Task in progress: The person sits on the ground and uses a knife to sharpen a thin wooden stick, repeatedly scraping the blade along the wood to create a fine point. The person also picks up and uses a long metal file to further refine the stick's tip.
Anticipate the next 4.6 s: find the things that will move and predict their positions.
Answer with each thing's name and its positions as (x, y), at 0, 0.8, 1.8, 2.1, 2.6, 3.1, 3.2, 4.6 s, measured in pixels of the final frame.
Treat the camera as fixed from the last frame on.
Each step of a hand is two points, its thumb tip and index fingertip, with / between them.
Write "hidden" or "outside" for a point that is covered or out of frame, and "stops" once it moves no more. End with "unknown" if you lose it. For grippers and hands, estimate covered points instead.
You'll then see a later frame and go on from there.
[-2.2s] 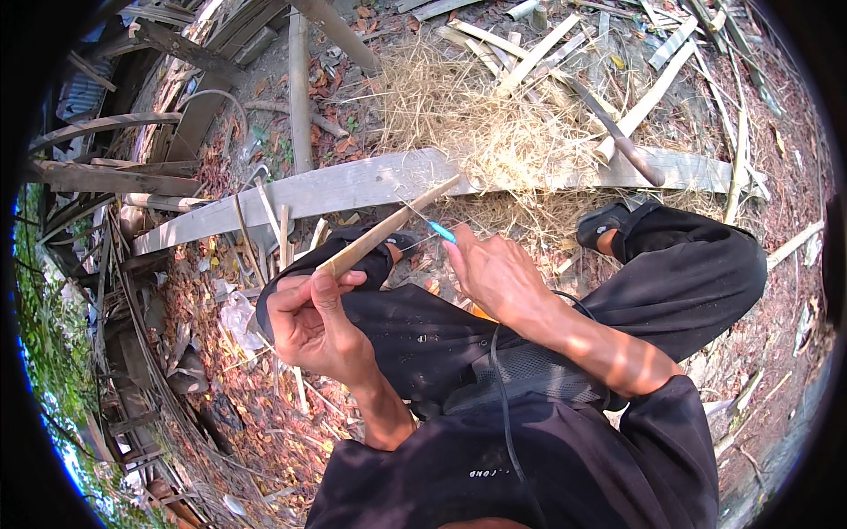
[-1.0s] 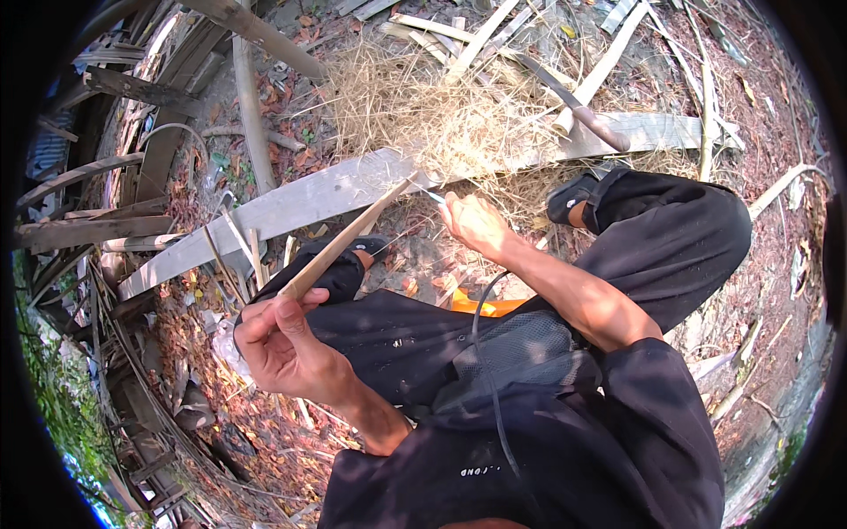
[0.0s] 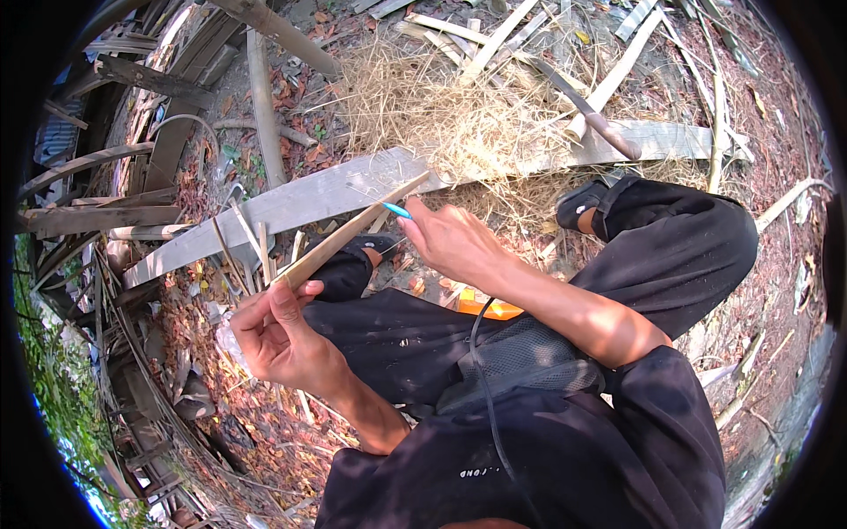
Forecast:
small blue-handled knife: (389, 206) (444, 189) (431, 183) (445, 179) (431, 223) (404, 206) (425, 202) (435, 183)
left hand: (275, 284)/(278, 294) (259, 285)/(265, 297) (270, 291)/(274, 302) (275, 289)/(277, 300) (294, 295)/(287, 303) (291, 294)/(284, 301) (294, 293)/(287, 300) (274, 298)/(275, 302)
right hand: (420, 218)/(432, 215) (444, 204)/(454, 201) (449, 199)/(457, 195) (449, 191)/(459, 188) (436, 237)/(451, 234) (425, 226)/(436, 221) (434, 223)/(445, 219) (443, 197)/(453, 197)

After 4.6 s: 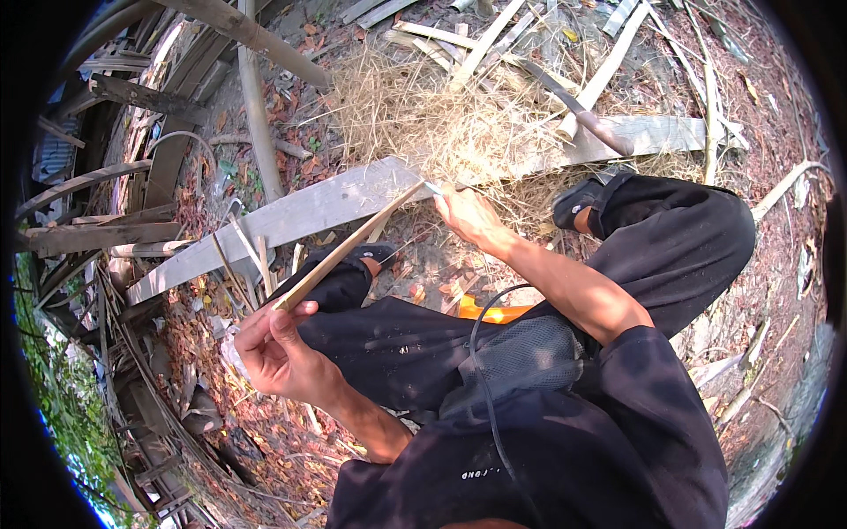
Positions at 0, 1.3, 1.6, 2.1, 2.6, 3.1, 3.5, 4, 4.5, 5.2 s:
thin bamboo stick: (348, 245) (354, 250) (356, 244) (362, 239) (361, 241) (368, 244) (362, 246) (354, 246) (351, 245) (350, 251)
small blue-handled knife: (433, 189) (403, 231) (397, 221) (429, 195) (396, 216) (434, 202) (440, 204) (416, 197) (384, 226) (402, 218)
left hand: (273, 311)/(275, 314) (276, 308)/(279, 295) (282, 303)/(282, 292) (293, 298)/(284, 284) (298, 299)/(289, 283) (307, 302)/(301, 287) (291, 305)/(288, 288) (289, 308)/(283, 290) stops
right hand: (441, 203)/(450, 202) (415, 244)/(428, 236) (415, 239)/(428, 232) (436, 214)/(448, 215) (424, 226)/(437, 226) (443, 223)/(456, 220) (446, 219)/(458, 221) (432, 211)/(442, 214) (408, 234)/(428, 234) (428, 235)/(443, 232)

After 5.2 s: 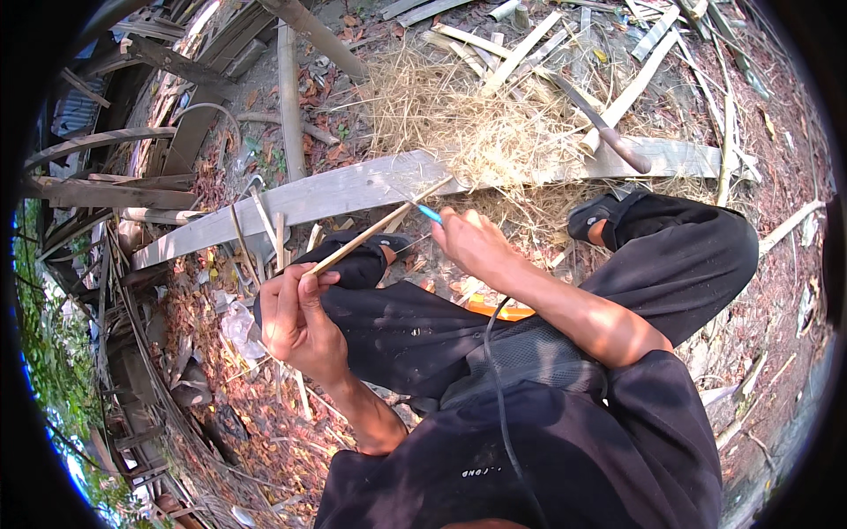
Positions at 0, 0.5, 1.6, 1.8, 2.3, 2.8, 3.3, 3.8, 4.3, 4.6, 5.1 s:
thin bamboo stick: (379, 226) (385, 229) (384, 221) (389, 222) (406, 222) (373, 236) (379, 233) (368, 231) (363, 229) (349, 236) (358, 239)
small blue-handled knife: (423, 209) (415, 229) (442, 202) (444, 204) (475, 206) (445, 183) (438, 192) (454, 200) (445, 194) (426, 194) (436, 199)
left hand: (308, 272)/(308, 263) (324, 275)/(315, 259) (308, 269)/(309, 253) (310, 262)/(307, 246) (331, 263)/(327, 250) (307, 283)/(300, 269) (331, 284)/(322, 273) (302, 294)/(295, 279) (288, 287)/(289, 278) (274, 292)/(277, 283) (281, 299)/(282, 287)
right hand: (446, 227)/(461, 227) (435, 243)/(449, 236) (455, 218)/(467, 215) (457, 218)/(468, 218) (479, 221)/(489, 219) (458, 194)/(465, 194) (449, 208)/(459, 208) (458, 212)/(466, 208) (451, 205)/(457, 200) (441, 204)/(450, 206) (441, 208)/(452, 207)

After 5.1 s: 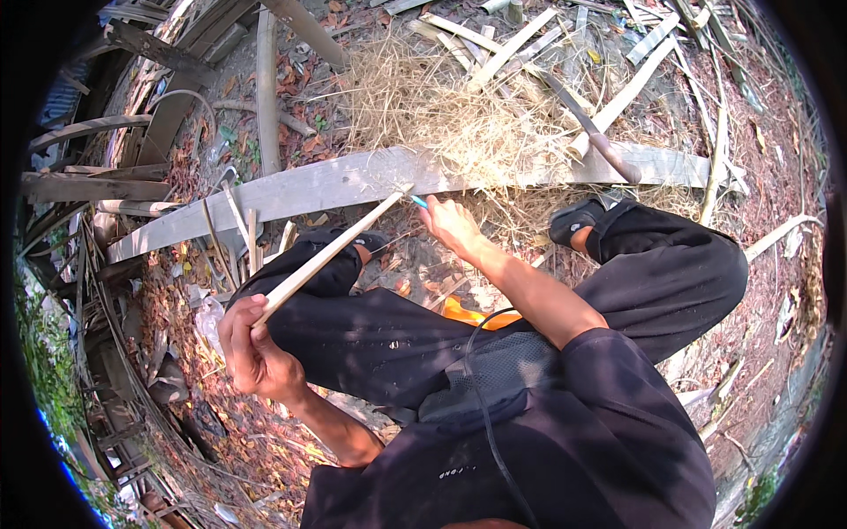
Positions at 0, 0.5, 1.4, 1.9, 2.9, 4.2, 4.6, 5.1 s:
thin bamboo stick: (331, 251) (338, 246) (342, 247) (350, 247) (328, 241) (322, 245) (322, 247) (329, 247)
small blue-handled knife: (414, 198) (421, 189) (429, 189) (431, 191) (432, 179) (427, 188) (426, 190) (419, 190)
left hand: (251, 318)/(251, 303) (265, 306)/(261, 293) (271, 311)/(266, 299) (283, 309)/(276, 296) (243, 305)/(247, 293) (238, 313)/(240, 304) (235, 316)/(235, 308) (242, 319)/(238, 307)
right hand: (419, 208)/(431, 207) (429, 202)/(438, 205) (433, 201)/(442, 207) (432, 203)/(442, 204) (436, 195)/(443, 195) (430, 203)/(441, 200) (431, 205)/(443, 206) (426, 203)/(435, 206)

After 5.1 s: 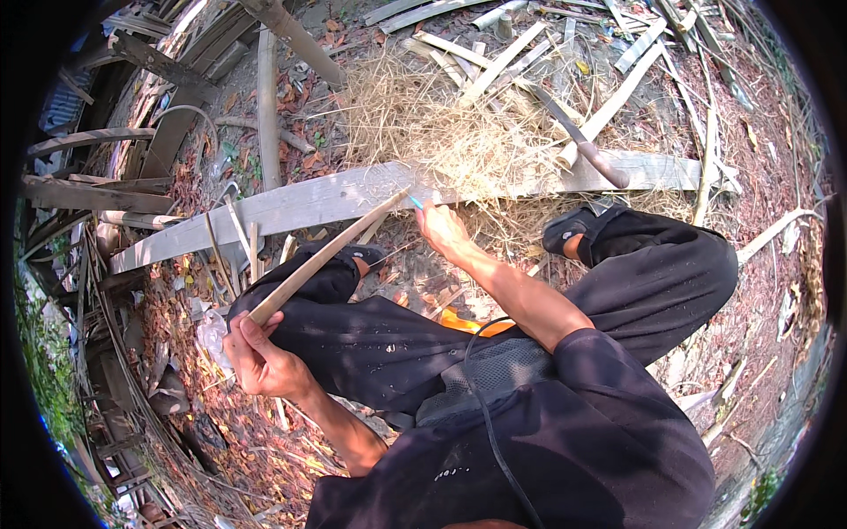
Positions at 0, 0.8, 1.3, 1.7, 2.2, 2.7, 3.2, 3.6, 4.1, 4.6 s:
small blue-handled knife: (414, 201) (425, 205) (430, 197) (421, 202) (432, 211) (425, 203) (418, 205) (395, 214) (439, 199) (405, 204)
left hand: (243, 319)/(240, 308) (251, 323)/(249, 310) (266, 340)/(262, 323) (273, 341)/(268, 325) (266, 336)/(267, 322) (274, 337)/(270, 323) (263, 329)/(267, 321) (258, 324)/(259, 313) (263, 311)/(264, 299) (250, 317)/(250, 305)
right hand: (421, 213)/(430, 216) (420, 214)/(433, 214) (427, 208)/(440, 208) (431, 211)/(441, 213) (435, 220)/(448, 225) (428, 212)/(443, 213) (428, 212)/(439, 213) (409, 215)/(422, 220) (438, 213)/(449, 211) (416, 212)/(428, 220)

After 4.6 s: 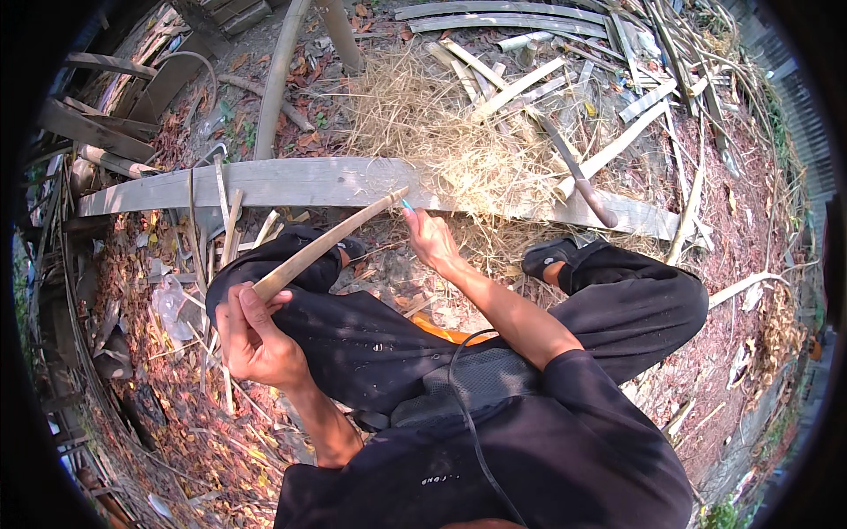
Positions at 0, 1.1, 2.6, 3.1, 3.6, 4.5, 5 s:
thin bamboo stick: (330, 238) (348, 237) (373, 224) (367, 224) (338, 227) (359, 233) (372, 227)
small blue-handled knife: (405, 204) (392, 219) (434, 212) (433, 208) (355, 220) (405, 215) (370, 239)
left hand: (247, 287)/(248, 274) (290, 268)/(286, 257) (308, 266)/(306, 249) (295, 266)/(293, 254) (262, 261)/(267, 250) (299, 263)/(294, 249) (317, 268)/(311, 251)
right hand: (416, 213)/(424, 224) (402, 225)/(416, 240) (428, 216)/(437, 230) (431, 215)/(439, 227) (379, 241)/(391, 238) (416, 242)/(430, 241) (397, 260)/(413, 260)

